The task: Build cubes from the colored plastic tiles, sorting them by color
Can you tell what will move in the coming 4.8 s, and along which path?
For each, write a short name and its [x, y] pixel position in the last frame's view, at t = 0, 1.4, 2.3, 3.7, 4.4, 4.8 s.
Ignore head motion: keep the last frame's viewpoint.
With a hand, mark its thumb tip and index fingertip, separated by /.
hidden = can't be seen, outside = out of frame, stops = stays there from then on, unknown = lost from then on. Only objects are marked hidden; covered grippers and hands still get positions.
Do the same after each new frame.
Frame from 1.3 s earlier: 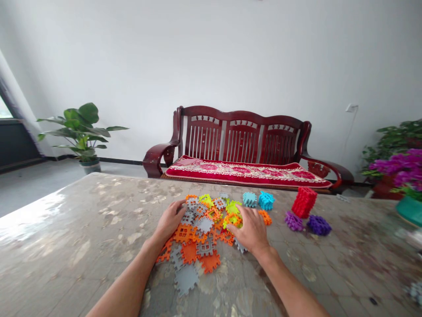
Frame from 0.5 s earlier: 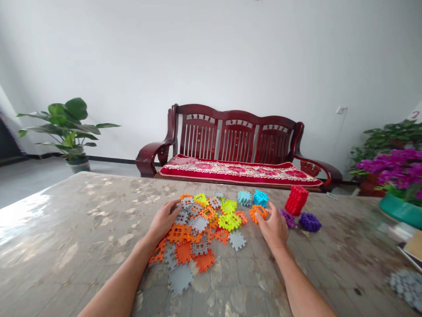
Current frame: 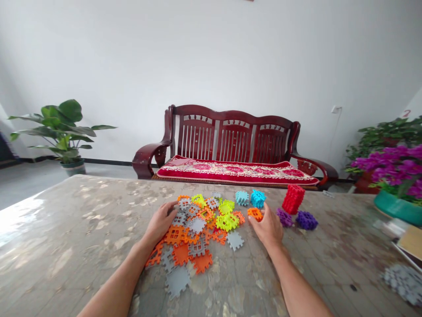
orange lattice tile: [191, 236] [189, 234] [237, 218] [255, 211] stops
left hand: [176, 210]/[179, 203] [170, 206]/[171, 200] [172, 206]/[172, 201] [172, 206]/[172, 201] [156, 206]/[159, 200] [155, 210]/[160, 204]
right hand: [253, 216]/[264, 203] [192, 245]/[185, 230] [239, 204]/[235, 204] [255, 211]/[261, 200] [228, 213]/[226, 205] [178, 238]/[184, 227]

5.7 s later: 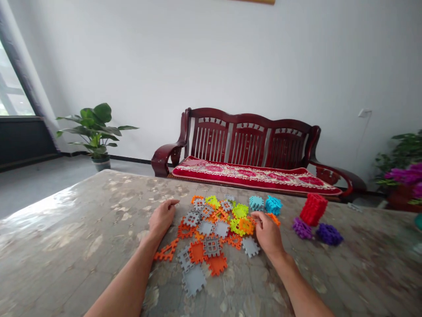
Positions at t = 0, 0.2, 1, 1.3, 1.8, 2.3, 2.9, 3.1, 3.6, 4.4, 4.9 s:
orange window tile: [247, 225] [247, 225] [251, 222] [248, 223] [249, 222] [271, 218] stops
left hand: [173, 207]/[177, 202] [173, 207]/[177, 202] [173, 206]/[176, 203] [173, 207]/[177, 203] [173, 207]/[177, 203] [173, 207]/[177, 203] [181, 208]/[185, 206] [188, 211]/[190, 209] [189, 208]/[193, 208] unknown
right hand: [259, 222]/[250, 216] [253, 228]/[247, 217] [252, 232]/[248, 211] [254, 232]/[248, 212] [253, 227]/[251, 208] [270, 217]/[279, 209] [267, 221]/[277, 209] [262, 216]/[268, 205] [235, 226]/[233, 218] [232, 226]/[235, 213] [232, 226]/[236, 213]

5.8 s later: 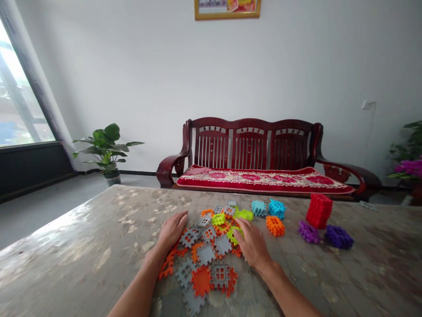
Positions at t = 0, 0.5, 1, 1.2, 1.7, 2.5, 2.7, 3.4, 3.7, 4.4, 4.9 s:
orange open-frame tile: hidden [220, 226] [220, 226] [220, 226] [220, 226] [220, 226] [228, 224] [237, 219] [246, 222] [259, 216] [273, 221]
right hand: [237, 229]/[235, 221] [228, 208]/[229, 201] [234, 221]/[227, 208] [232, 220]/[222, 208] [231, 213]/[222, 207] [238, 226]/[236, 219] [234, 228]/[231, 216] [242, 218]/[237, 216] [254, 227]/[245, 221] [260, 221]/[261, 208] [272, 222]/[280, 209]

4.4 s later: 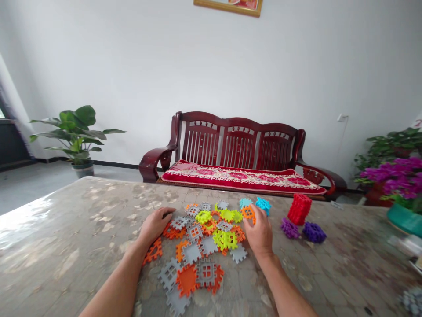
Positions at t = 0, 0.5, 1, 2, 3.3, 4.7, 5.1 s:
orange open-frame tile: [249, 214] [261, 218] stops
solid orange tile: hidden hidden hidden hidden [190, 232] [236, 221] [237, 219]
left hand: [170, 215]/[175, 212] [170, 215]/[174, 212] [170, 215]/[175, 212] [179, 218]/[178, 215] stops
right hand: [248, 218]/[250, 206] [259, 219]/[267, 207] [257, 223]/[268, 209] [210, 231]/[203, 226] [199, 232]/[194, 223] [238, 224]/[238, 211] [238, 221]/[241, 205]

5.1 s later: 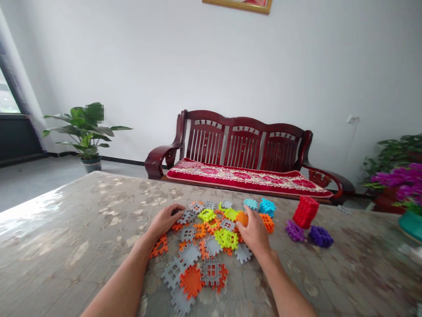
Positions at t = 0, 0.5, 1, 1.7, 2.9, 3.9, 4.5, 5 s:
solid orange tile: [242, 219] [264, 218] [264, 217] [266, 220] hidden hidden hidden hidden
orange cutout tile: [200, 231] [200, 231] [200, 231] [201, 231] [266, 219] stops
left hand: [183, 213]/[185, 212] [183, 213]/[185, 211] [183, 213]/[184, 211] [181, 211]/[183, 209] [181, 211]/[183, 210] [181, 211]/[184, 210] [189, 212]/[190, 202] [194, 209]/[198, 210]
right hand: [242, 221]/[246, 206] [263, 216]/[272, 207] [260, 218]/[273, 207] [202, 237]/[194, 219] [269, 217]/[273, 208] [262, 219]/[272, 211] [256, 219]/[259, 209] [237, 225]/[233, 220]

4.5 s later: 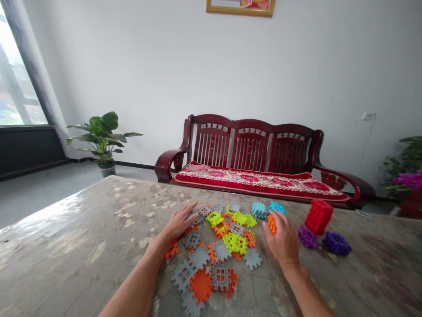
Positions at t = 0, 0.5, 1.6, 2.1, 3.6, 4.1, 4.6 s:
orange arch-frame tile: hidden [206, 209] [227, 219] [240, 226] [278, 225] stops
left hand: [197, 215]/[198, 205] [202, 212]/[206, 213] [219, 217]/[227, 216] [228, 225]/[235, 212] [184, 219]/[185, 214] [189, 223]/[191, 217] [189, 221]/[191, 215]
right hand: [265, 223]/[268, 213] [245, 229]/[242, 224] [241, 229]/[242, 215] [244, 229]/[245, 217] [274, 221]/[281, 212] [228, 242]/[225, 238] [222, 243]/[216, 233]

